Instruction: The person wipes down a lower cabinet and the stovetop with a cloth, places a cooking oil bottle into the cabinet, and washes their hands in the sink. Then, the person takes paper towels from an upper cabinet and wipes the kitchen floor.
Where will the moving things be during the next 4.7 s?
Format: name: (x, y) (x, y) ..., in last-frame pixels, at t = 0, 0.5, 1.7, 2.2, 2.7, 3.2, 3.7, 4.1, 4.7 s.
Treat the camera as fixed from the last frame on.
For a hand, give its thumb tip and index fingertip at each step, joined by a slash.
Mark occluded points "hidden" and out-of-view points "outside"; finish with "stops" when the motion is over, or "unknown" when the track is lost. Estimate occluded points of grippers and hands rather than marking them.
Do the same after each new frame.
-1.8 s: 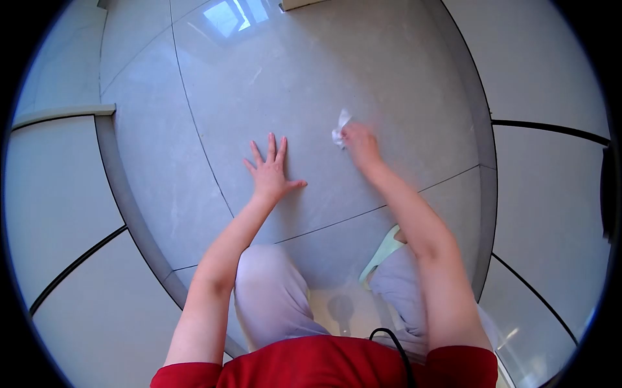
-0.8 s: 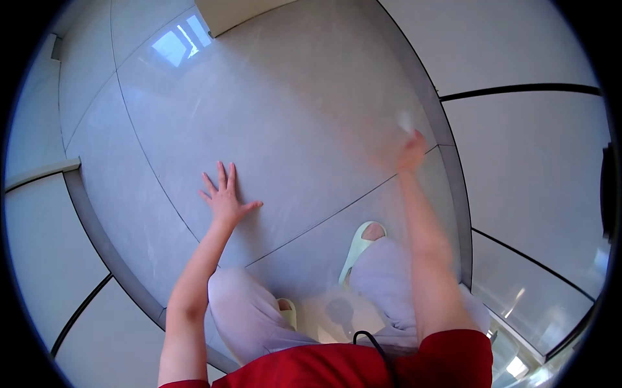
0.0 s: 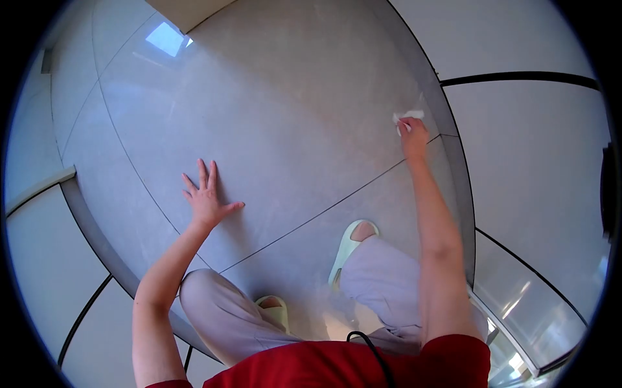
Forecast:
crumpled white paper towel: (407, 118) (414, 104) outside (249, 4) (237, 101) outside outside outside outside
left hand: (238, 209)/(212, 162) (237, 207)/(210, 161) (232, 206)/(206, 157) (233, 207)/(206, 154) (212, 157)/(204, 140) unknown
right hand: (412, 127)/(414, 126) (402, 107)/(402, 104) outside (245, 17)/(241, 22) (247, 106)/(240, 95) outside outside outside outside

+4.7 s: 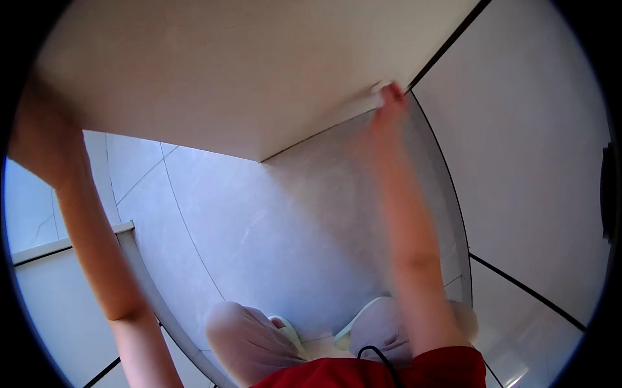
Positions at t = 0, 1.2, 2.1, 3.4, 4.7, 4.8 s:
crumpled white paper towel: (384, 88) (249, 204) (244, 265) (278, 307) (184, 307) (174, 262)
right hand: (384, 88)/(391, 83) (257, 208)/(259, 205) (264, 277)/(258, 275) (287, 312)/(287, 308) (186, 311)/(186, 304) (178, 265)/(175, 258)

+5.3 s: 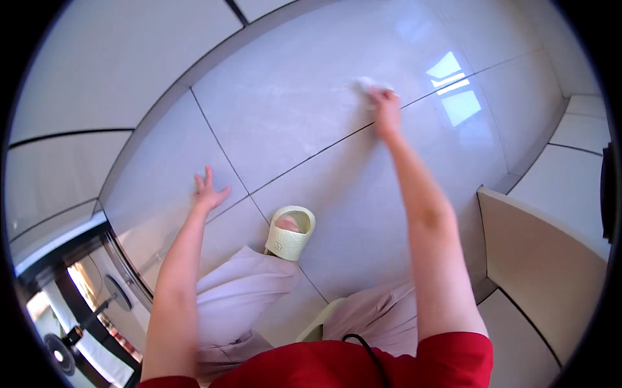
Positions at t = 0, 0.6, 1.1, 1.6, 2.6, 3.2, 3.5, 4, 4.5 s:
crumpled white paper towel: (370, 87) (454, 112) (505, 22) (213, 55) (219, 120) (248, 72) (227, 104) (175, 122) (236, 51)
left hand: (228, 187)/(204, 165) (225, 157)/(197, 127) (224, 155)/(197, 124) (222, 154)/(196, 124) (220, 156)/(192, 128) (266, 84)/(263, 64) (243, 128)/(238, 112) (188, 129)/(179, 120) (244, 54)/(239, 44)
right hand: (374, 92)/(374, 93) (459, 104)/(455, 99) (516, 18)/(506, 11) (235, 66)/(212, 61) (236, 130)/(229, 121) (274, 89)/(268, 74) (253, 131)/(243, 120) (260, 131)/(248, 128) (310, 89)/(298, 83)

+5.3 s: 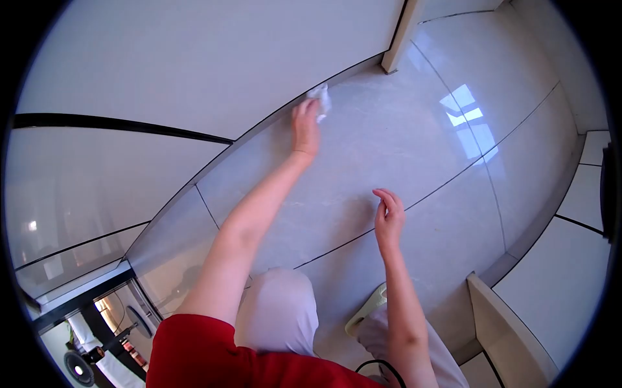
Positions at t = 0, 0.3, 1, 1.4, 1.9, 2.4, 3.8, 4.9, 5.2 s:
crumpled white paper towel: (320, 101) (381, 142) (401, 146) (407, 110) (428, 134) (490, 260) (479, 153) (449, 219) (467, 258)
left hand: (327, 112)/(331, 103) (371, 149)/(372, 146) (390, 172)/(400, 165) (343, 156)/(343, 114) (316, 167)/(315, 120) (316, 167)/(318, 120) (320, 166)/(319, 114) unknown
right hand: (386, 202)/(380, 192) (379, 185)/(381, 166) (402, 174)/(401, 163) (413, 129)/(413, 118) (419, 156)/(420, 139) (482, 268)/(492, 262) (476, 168)/(477, 163) (443, 222)/(436, 222) (464, 265)/(469, 263)

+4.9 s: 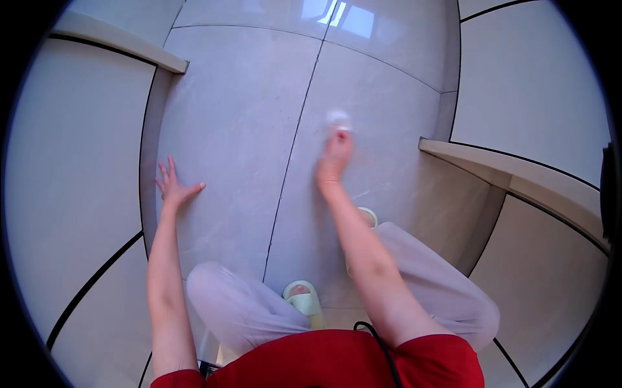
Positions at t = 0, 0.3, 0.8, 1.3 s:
crumpled white paper towel: (338, 121) (390, 138) (290, 105) (262, 100)
right hand: (333, 130)/(330, 135) (392, 147)/(397, 140) (288, 119)/(293, 117) (272, 111)/(268, 103)

